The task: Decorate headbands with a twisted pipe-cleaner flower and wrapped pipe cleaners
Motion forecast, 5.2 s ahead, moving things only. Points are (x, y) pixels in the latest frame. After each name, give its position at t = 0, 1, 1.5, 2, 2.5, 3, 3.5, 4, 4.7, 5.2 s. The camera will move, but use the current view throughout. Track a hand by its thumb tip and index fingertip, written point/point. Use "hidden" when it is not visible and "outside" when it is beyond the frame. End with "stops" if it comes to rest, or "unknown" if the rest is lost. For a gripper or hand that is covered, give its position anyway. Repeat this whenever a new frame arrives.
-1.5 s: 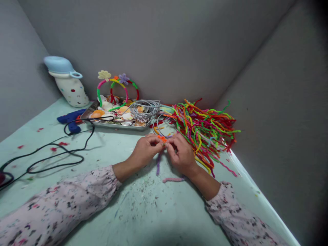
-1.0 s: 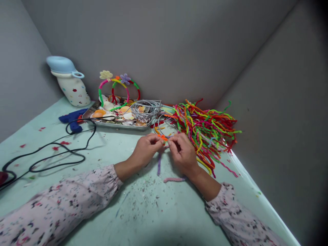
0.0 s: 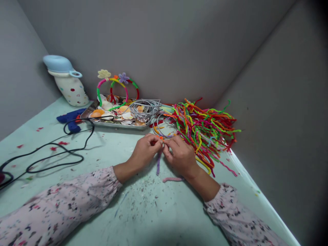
orange pipe-cleaner flower: (161, 138) (162, 140) (162, 140) (161, 137) (162, 138) (161, 138) (164, 141) (166, 143) (164, 145) (164, 146)
left hand: (160, 142)/(161, 147) (161, 145)/(161, 149) (160, 146)/(160, 150) (158, 142)/(159, 143) (162, 143)/(163, 145) (160, 142)/(160, 145) (162, 143)/(162, 146) (159, 140)/(160, 140) (158, 143)/(164, 140) (159, 142)/(161, 142)
right hand: (166, 145)/(164, 144) (167, 145)/(166, 146) (167, 146)/(166, 147) (170, 146)/(168, 145) (169, 145)/(167, 144) (171, 146)/(169, 145) (171, 141)/(168, 139) (171, 142)/(170, 145) (170, 145)/(168, 147) (168, 145)/(168, 149)

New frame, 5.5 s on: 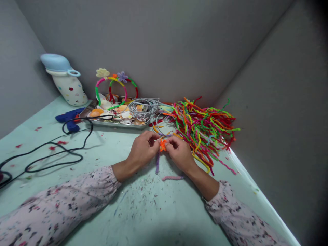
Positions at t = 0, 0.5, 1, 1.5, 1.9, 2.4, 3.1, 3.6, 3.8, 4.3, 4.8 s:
left hand: (158, 142)/(160, 140) (161, 145)/(162, 144) (159, 144)/(161, 145) (160, 144)/(161, 144) (160, 144)/(161, 144) (160, 145)/(161, 144) (159, 145)/(161, 145) (163, 143)/(164, 142) (161, 143)/(162, 143) (163, 147)/(164, 148) (163, 149)/(166, 150)

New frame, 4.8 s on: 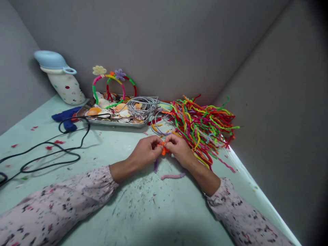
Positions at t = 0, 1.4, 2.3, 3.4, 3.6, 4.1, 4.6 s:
orange pipe-cleaner flower: (163, 148) (164, 147) (162, 144) (158, 142) (160, 145) (159, 147) (158, 147)
left hand: (162, 148)/(165, 149) (161, 146)/(163, 147) (161, 142)/(161, 143) (160, 140)/(161, 137) (162, 142)/(164, 137) (163, 145)/(163, 149) (161, 140)/(161, 145)
right hand: (166, 145)/(166, 145) (165, 145)/(165, 143) (171, 135)/(170, 134) (182, 155)/(180, 157) (173, 147)/(171, 150) (170, 150)/(167, 152) (171, 145)/(168, 146)

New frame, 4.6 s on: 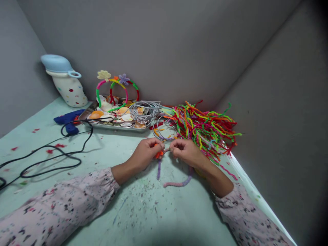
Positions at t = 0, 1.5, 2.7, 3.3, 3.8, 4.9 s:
orange pipe-cleaner flower: (160, 153) (162, 150) (164, 150) (164, 151) (164, 151) (165, 145)
left hand: (164, 146)/(163, 151) (164, 152)/(164, 140) (166, 153)/(167, 141) (166, 154)/(168, 142) (166, 155)/(168, 143) (165, 146)/(163, 144)
right hand: (173, 151)/(170, 152) (170, 151)/(164, 148) (170, 149)/(169, 148) (168, 150)/(169, 149) (169, 148)/(169, 150) (168, 144)/(167, 146)

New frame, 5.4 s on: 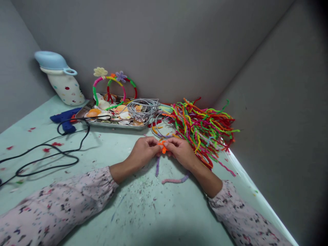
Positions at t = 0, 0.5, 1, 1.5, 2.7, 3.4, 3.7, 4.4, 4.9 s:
orange pipe-cleaner flower: (163, 147) (163, 153) (164, 144) (164, 144) (162, 146) (165, 140) (163, 141) (162, 141) (162, 144)
left hand: (163, 147)/(162, 150) (163, 152)/(161, 154) (163, 141)/(164, 145) (164, 141)/(164, 144) (163, 147)/(162, 146) (166, 144)/(165, 140) (166, 145)/(164, 142) (162, 144)/(162, 140) (164, 141)/(165, 143)

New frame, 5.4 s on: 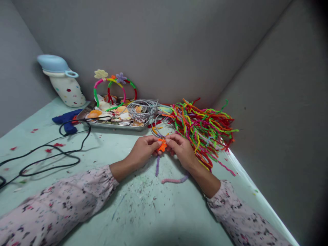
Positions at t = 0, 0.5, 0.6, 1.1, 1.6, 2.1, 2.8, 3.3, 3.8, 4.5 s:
left hand: (164, 143)/(165, 146) (164, 147)/(165, 148) (164, 149)/(164, 150) (161, 151)/(162, 152) (163, 142)/(165, 146) (162, 139)/(163, 143) (162, 143)/(161, 148) (161, 138)/(160, 145) (160, 142)/(158, 149) (160, 137)/(159, 143)
right hand: (166, 140)/(165, 140) (165, 141)/(164, 143) (164, 142)/(163, 144) (163, 144)/(162, 146) (164, 141)/(164, 143) (167, 137)/(165, 141) (165, 142)/(164, 146) (162, 144)/(162, 148) (160, 147)/(161, 149) (165, 139)/(162, 144)

